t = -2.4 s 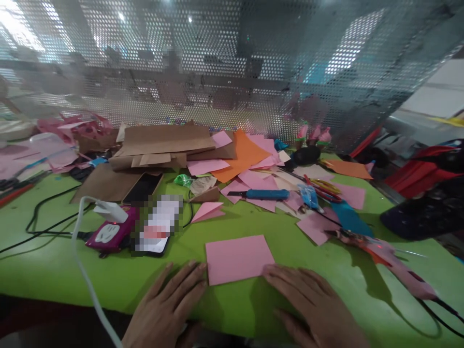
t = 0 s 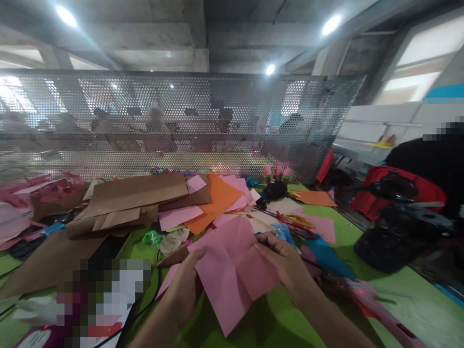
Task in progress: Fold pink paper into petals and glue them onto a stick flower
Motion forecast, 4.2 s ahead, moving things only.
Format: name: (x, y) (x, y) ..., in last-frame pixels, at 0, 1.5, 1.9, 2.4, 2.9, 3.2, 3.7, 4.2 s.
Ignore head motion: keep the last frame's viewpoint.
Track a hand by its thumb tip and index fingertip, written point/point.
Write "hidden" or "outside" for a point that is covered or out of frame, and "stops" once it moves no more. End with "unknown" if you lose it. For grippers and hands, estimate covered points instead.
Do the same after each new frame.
pink paper sheet: (233, 271) (240, 282) (244, 299) (243, 291) (244, 302) (246, 300) (247, 304) (243, 303)
left hand: (210, 249)/(215, 252) (204, 241)/(235, 254) (234, 276)/(233, 288) (238, 273)/(237, 278) (234, 274)/(231, 289) (233, 277)/(226, 291) (236, 279)/(224, 290) (231, 274)/(225, 288)
right hand: (254, 242)/(253, 245) (263, 247)/(262, 242) (255, 246)/(252, 236) (247, 256)/(250, 242) (248, 249)/(255, 258) (249, 250)/(262, 260) (256, 241)/(269, 261) (263, 239)/(251, 245)

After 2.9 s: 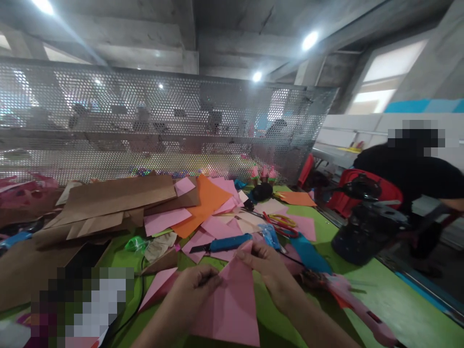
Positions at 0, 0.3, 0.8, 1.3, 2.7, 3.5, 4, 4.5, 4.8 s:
pink paper sheet: (232, 303) (234, 301) (235, 305) (231, 304) (227, 263) (233, 256) (231, 261) stops
left hand: (222, 276)/(219, 290) (221, 279)/(214, 293) (223, 280)/(211, 293) (219, 275)/(213, 290) (209, 260)/(211, 268) (206, 256)/(214, 258) (205, 257)/(212, 260) stops
right hand: (235, 250)/(243, 258) (236, 250)/(249, 260) (243, 241)/(256, 260) (249, 239)/(239, 245) (248, 240)/(251, 225) (227, 255)/(227, 259) (228, 259)/(226, 256) (219, 259)/(218, 257) (219, 260)/(218, 256)

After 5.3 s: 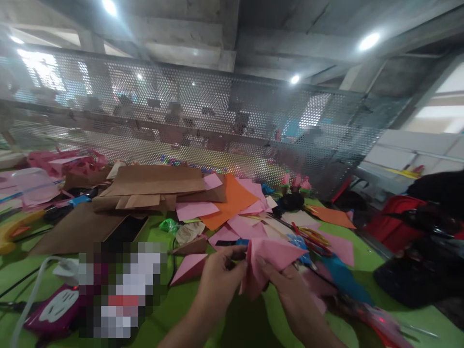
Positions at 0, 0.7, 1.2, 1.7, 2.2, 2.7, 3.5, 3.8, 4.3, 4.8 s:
pink paper sheet: (266, 261) (266, 259) (267, 258) (268, 255) (268, 256) (268, 257) (267, 259) (265, 258) (270, 279) (271, 275)
left hand: (246, 263)/(253, 249) (252, 268)/(252, 248) (252, 266)/(251, 250) (249, 268)/(252, 251) (255, 271)/(257, 254) (254, 272)/(254, 252) (240, 269)/(245, 244) (228, 263)/(242, 239) (236, 272)/(253, 250) (243, 269)/(245, 253)
right hand: (257, 256)/(254, 259) (257, 258)/(253, 264) (251, 264)/(253, 279) (255, 256)/(251, 272) (255, 257)/(249, 274) (252, 259)/(254, 275) (275, 261)/(274, 257) (284, 247)/(284, 229) (264, 264)/(266, 269) (274, 257)/(274, 262)

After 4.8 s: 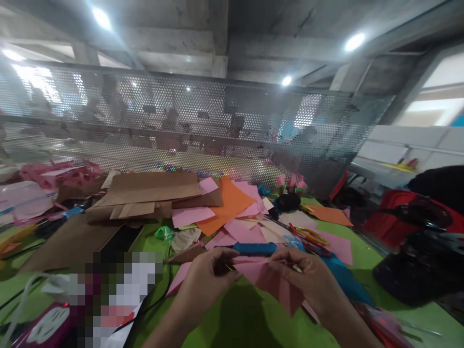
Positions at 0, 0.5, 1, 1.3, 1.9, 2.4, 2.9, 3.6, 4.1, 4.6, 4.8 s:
pink paper sheet: (267, 278) (268, 280) (269, 287) (265, 292) (266, 297) (268, 288) (264, 301) (271, 297) (267, 289) (263, 297) (259, 294)
left hand: (238, 274)/(241, 257) (237, 264)/(241, 269) (237, 267)/(240, 275) (240, 271)/(241, 287) (238, 274)/(242, 284) (230, 265)/(233, 274) (239, 274)/(241, 283) (234, 267)/(238, 273) (240, 272)/(242, 279) (250, 277)/(252, 287) (243, 269)/(244, 282)
right hand: (268, 260)/(269, 265) (266, 263)/(268, 265) (263, 266)/(264, 269) (258, 270)/(258, 272) (260, 272)/(260, 275) (267, 264)/(268, 268) (255, 276)/(254, 273) (264, 265)/(269, 275) (263, 269)/(264, 273) (260, 272)/(263, 280) (260, 268)/(259, 264)

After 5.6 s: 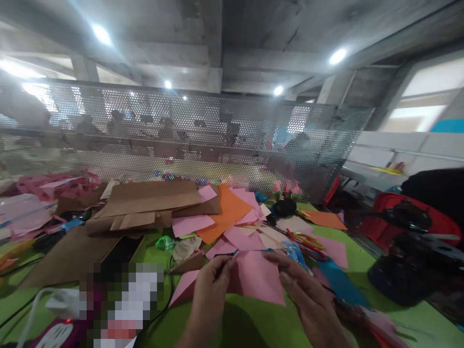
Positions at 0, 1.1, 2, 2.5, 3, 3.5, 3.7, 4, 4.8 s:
pink paper sheet: (255, 276) (272, 304) (266, 308) (249, 287) (246, 289) (251, 280) (251, 277) (253, 281) (253, 291)
left hand: (234, 258)/(239, 264) (255, 279)/(258, 293) (253, 278)/(258, 287) (235, 262)/(238, 261) (231, 266)/(238, 259) (238, 275)/(246, 262) (238, 276)/(246, 262) (241, 278)/(249, 267) (240, 291)/(251, 274)
right hand: (277, 270)/(268, 257) (271, 275)/(269, 281) (266, 284)/(258, 281) (262, 287)/(248, 267) (266, 284)/(249, 268) (259, 283)/(255, 276) (257, 282)/(254, 276) (258, 279)/(254, 277) (256, 276)/(254, 281)

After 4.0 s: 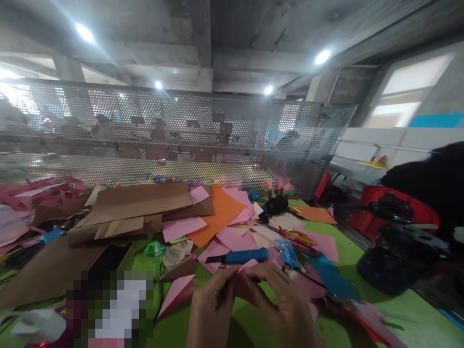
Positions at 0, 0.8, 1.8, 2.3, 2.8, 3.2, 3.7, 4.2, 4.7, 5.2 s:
pink paper sheet: (244, 283) (245, 293) (225, 283) (228, 285) (233, 291) (233, 292) (234, 290) (232, 293) (226, 287) (228, 286)
left hand: (233, 281)/(241, 268) (232, 294)/(243, 276) (217, 259)/(214, 264) (220, 259)/(218, 267) (223, 268)/(224, 274) (227, 265)/(227, 273) (229, 269)/(226, 274) (228, 268)/(226, 276) (223, 264)/(221, 269) (223, 264)/(221, 271)
right hand: (249, 281)/(245, 279) (248, 277)/(245, 283) (258, 277)/(248, 260) (254, 271)/(252, 267) (245, 294)/(238, 266) (243, 280)/(247, 285) (253, 268)/(247, 277) (248, 275)/(256, 288) (254, 279)/(251, 270) (258, 273)/(252, 272)

